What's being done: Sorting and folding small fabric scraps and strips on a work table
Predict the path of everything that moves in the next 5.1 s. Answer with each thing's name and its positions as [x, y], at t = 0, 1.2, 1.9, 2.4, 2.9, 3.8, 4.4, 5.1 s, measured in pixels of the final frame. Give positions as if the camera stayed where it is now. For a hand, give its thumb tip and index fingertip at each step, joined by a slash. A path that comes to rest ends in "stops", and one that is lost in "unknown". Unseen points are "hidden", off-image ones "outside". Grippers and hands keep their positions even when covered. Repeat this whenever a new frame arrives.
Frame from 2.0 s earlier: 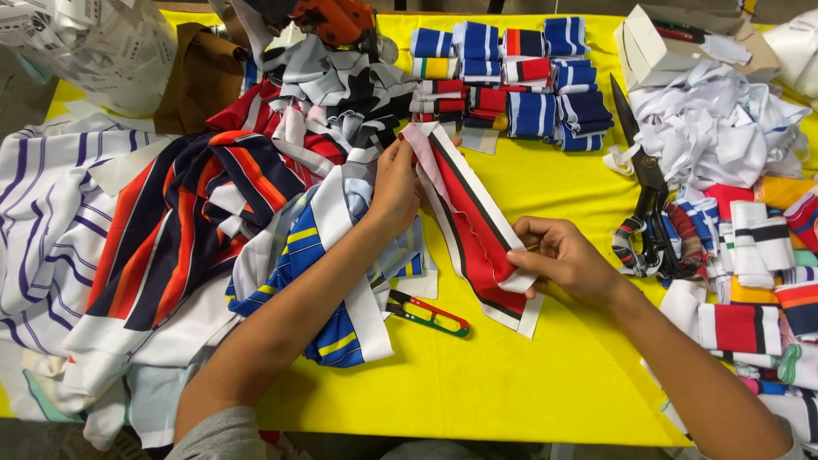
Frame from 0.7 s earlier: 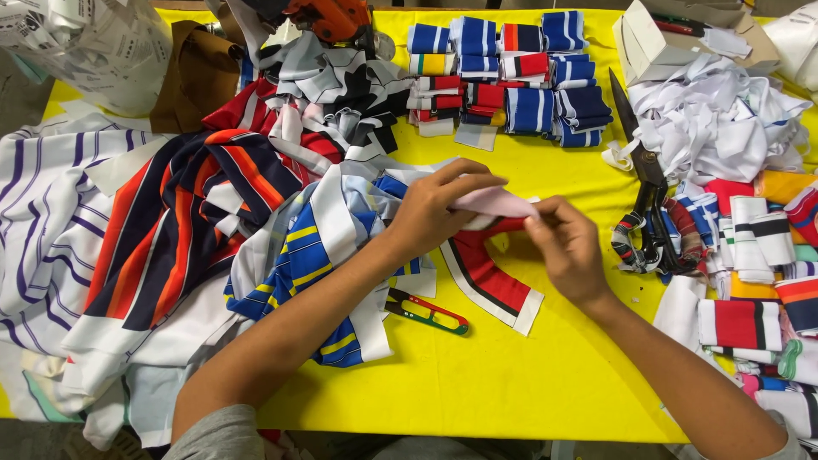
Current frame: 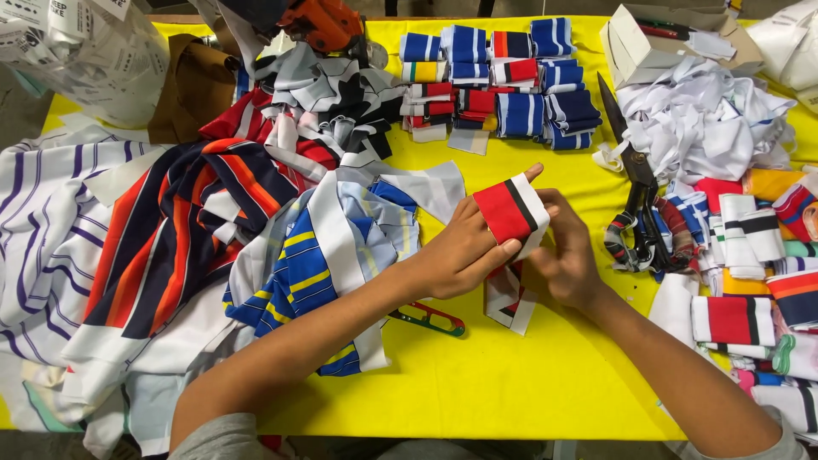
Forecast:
red strip with black and white edge: [511, 220] [460, 189] [447, 169] [442, 177] [461, 176] [462, 184] [459, 187] [439, 168]
left hand: [520, 245]/[546, 214] [424, 136]/[428, 145] [407, 131]/[425, 136] [435, 156]/[443, 153] [418, 149]/[429, 143] [416, 141]/[414, 177] [394, 147]/[369, 139] [355, 113]/[364, 123]
right hand: [525, 242]/[517, 224] [526, 225]/[533, 251] [525, 204]/[518, 214] [492, 227]/[499, 201] [536, 203]/[537, 199] [543, 198]/[569, 181] [522, 212]/[529, 215] [524, 210]/[536, 219]

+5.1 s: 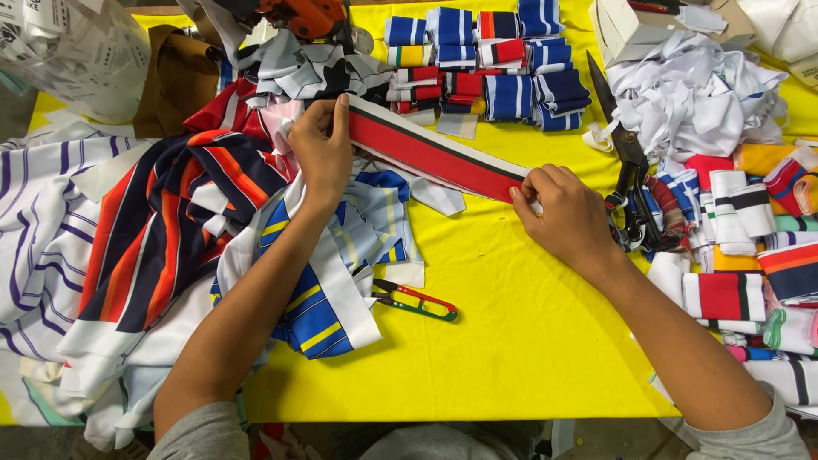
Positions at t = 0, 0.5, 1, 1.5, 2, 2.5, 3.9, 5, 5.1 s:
red strip with black and white edge: [428, 151] [429, 149] [537, 192] [529, 190] [492, 180] [456, 171] [504, 188] [509, 203] [513, 199]
left hand: [341, 98]/[351, 108] [344, 93]/[353, 102] [543, 152]/[536, 160] [527, 153]/[508, 143] [466, 178]/[455, 158] [425, 145]/[422, 127] [484, 193]/[507, 149] [505, 202]/[509, 182] [500, 191]/[506, 169]
right hand: [515, 191]/[527, 201] [517, 191]/[529, 200] [605, 148]/[574, 172] [582, 146]/[568, 172] [524, 178]/[528, 189] [527, 176]/[528, 188] [503, 196]/[510, 181] [515, 203]/[507, 180] [521, 202]/[513, 178]

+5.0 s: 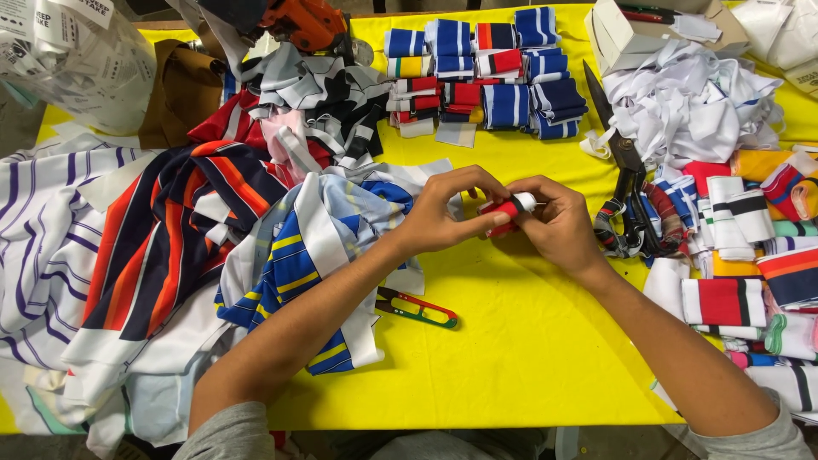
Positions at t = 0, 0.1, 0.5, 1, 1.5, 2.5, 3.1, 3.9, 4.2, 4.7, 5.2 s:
red strip with black and white edge: [507, 212] [511, 209] [507, 205] [502, 199] [507, 110] [444, 61] [441, 62] [452, 62] stops
black and white striped fabric strip: [415, 174] [415, 174] [415, 174] [415, 174] [415, 174] [415, 174] [415, 174] [437, 196] [473, 164] [500, 189] [498, 180]
left hand: [503, 212]/[507, 192] [498, 201]/[504, 179] [501, 213]/[498, 194] [494, 203]/[496, 176] [501, 214]/[500, 216] [503, 226]/[502, 226] [503, 226]/[502, 226] [430, 141]/[433, 143] [478, 182]/[466, 160] [490, 218]/[487, 186] [445, 155]/[458, 152]
right hand: [513, 212]/[505, 190] [519, 210]/[511, 187] [530, 199]/[513, 189] [506, 202]/[505, 189] [515, 109]/[517, 100] [447, 67]/[442, 48] [447, 76]/[441, 63] [443, 204]/[446, 191] [521, 174]/[517, 172] [555, 170]/[533, 193] [551, 176]/[539, 214]

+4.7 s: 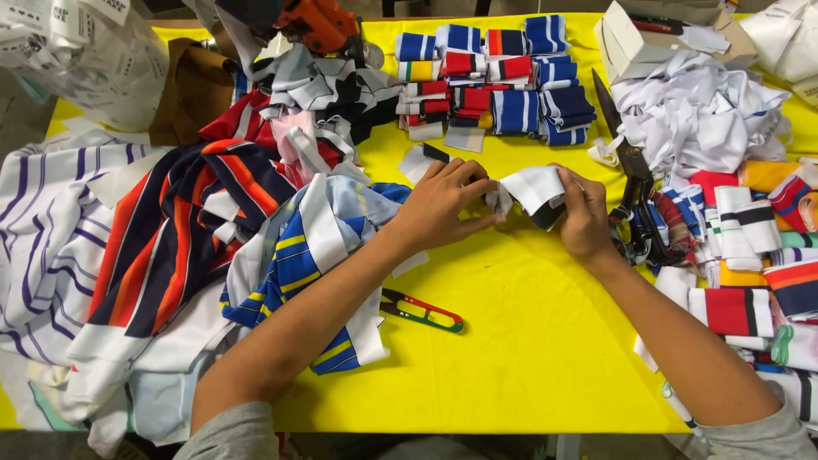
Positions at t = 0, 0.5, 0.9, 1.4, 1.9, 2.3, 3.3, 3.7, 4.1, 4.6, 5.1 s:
black and white striped fabric strip: [511, 192] [510, 183] [536, 176] [515, 229] [503, 226] [508, 217] [512, 200] [520, 192] [541, 203] [531, 227] [503, 224]
left hand: [499, 221]/[496, 190] [456, 157]/[470, 154] [502, 208]/[504, 208] [529, 222]/[536, 188] [507, 192]/[509, 186] [501, 190]/[502, 181] [505, 197]/[504, 126] [508, 211]/[509, 165] [497, 289]/[510, 280] [521, 220]/[499, 233] [505, 187]/[500, 191]
right hand: [565, 176]/[542, 198] [561, 181]/[548, 219] [609, 143]/[575, 147] [577, 172]/[545, 190] [531, 188]/[533, 178] [547, 167]/[544, 174] [513, 196]/[534, 213] [521, 196]/[524, 193] [584, 172]/[571, 169] [575, 168]/[563, 175] [565, 168]/[551, 160]

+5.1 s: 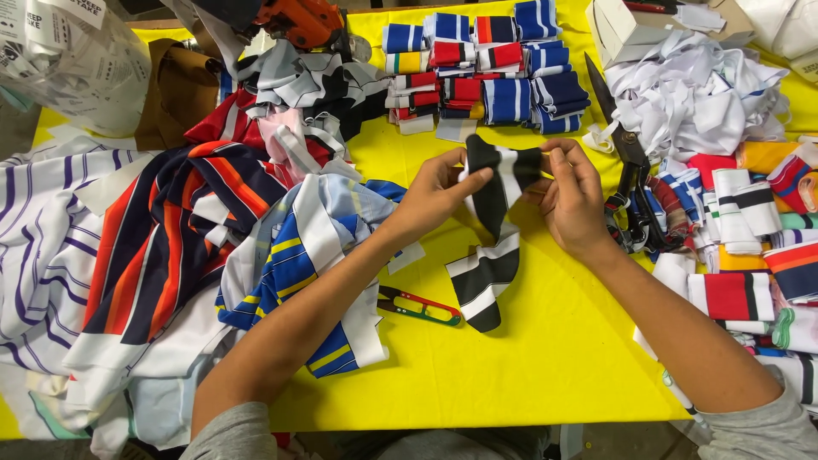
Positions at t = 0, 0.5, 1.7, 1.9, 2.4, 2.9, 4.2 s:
black and white striped fabric strip: [495, 217] [481, 183] [527, 198] [519, 202] [506, 201] [442, 125] [149, 81]
bunch of grey, black and red scraps: [311, 100] [311, 100] [311, 100] [311, 100] [311, 100] [311, 100] [296, 66]
left hand: [495, 179]/[491, 183] [436, 122]/[422, 101] [504, 224]/[514, 180] [493, 200]/[501, 185] [505, 222]/[503, 170] [433, 150]/[428, 129] [250, 25]/[273, 47]
right hand: [557, 156]/[543, 148] [500, 205]/[505, 176] [516, 194]/[514, 165] [508, 200]/[499, 165] [507, 189]/[509, 174] [534, 168]/[523, 173] [517, 179]/[513, 191]

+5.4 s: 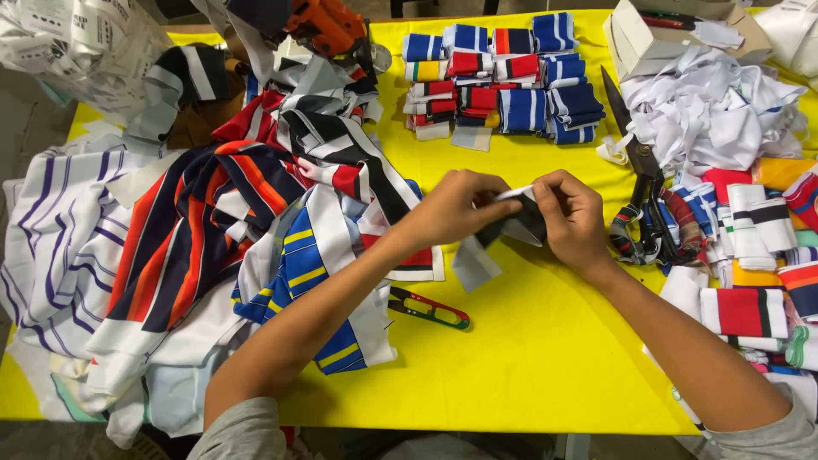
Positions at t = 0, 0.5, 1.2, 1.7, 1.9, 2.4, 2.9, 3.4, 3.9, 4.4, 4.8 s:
black strip with white edge: [505, 224] [473, 145] [498, 143] [431, 251] [426, 247] [421, 226] [469, 238] [476, 234] [487, 233] [490, 220] [459, 243]
left hand: [516, 207]/[517, 195] [406, 81]/[409, 89] [377, 139]/[383, 126] [380, 91]/[382, 96] [420, 144]/[392, 130] [421, 132]/[430, 140] [483, 209]/[508, 190] [493, 205]/[512, 160] [496, 235]/[523, 187] [492, 228]/[509, 179] [459, 249]/[460, 225]
right hand: [539, 179]/[531, 197] [544, 180]/[550, 204] [616, 158]/[616, 158] [465, 316]/[471, 317] [461, 321]/[460, 319] [480, 280]/[478, 281] [492, 230]/[494, 222] [500, 211]/[501, 204] [497, 227]/[495, 202] [498, 223]/[497, 192] [471, 249]/[468, 224]

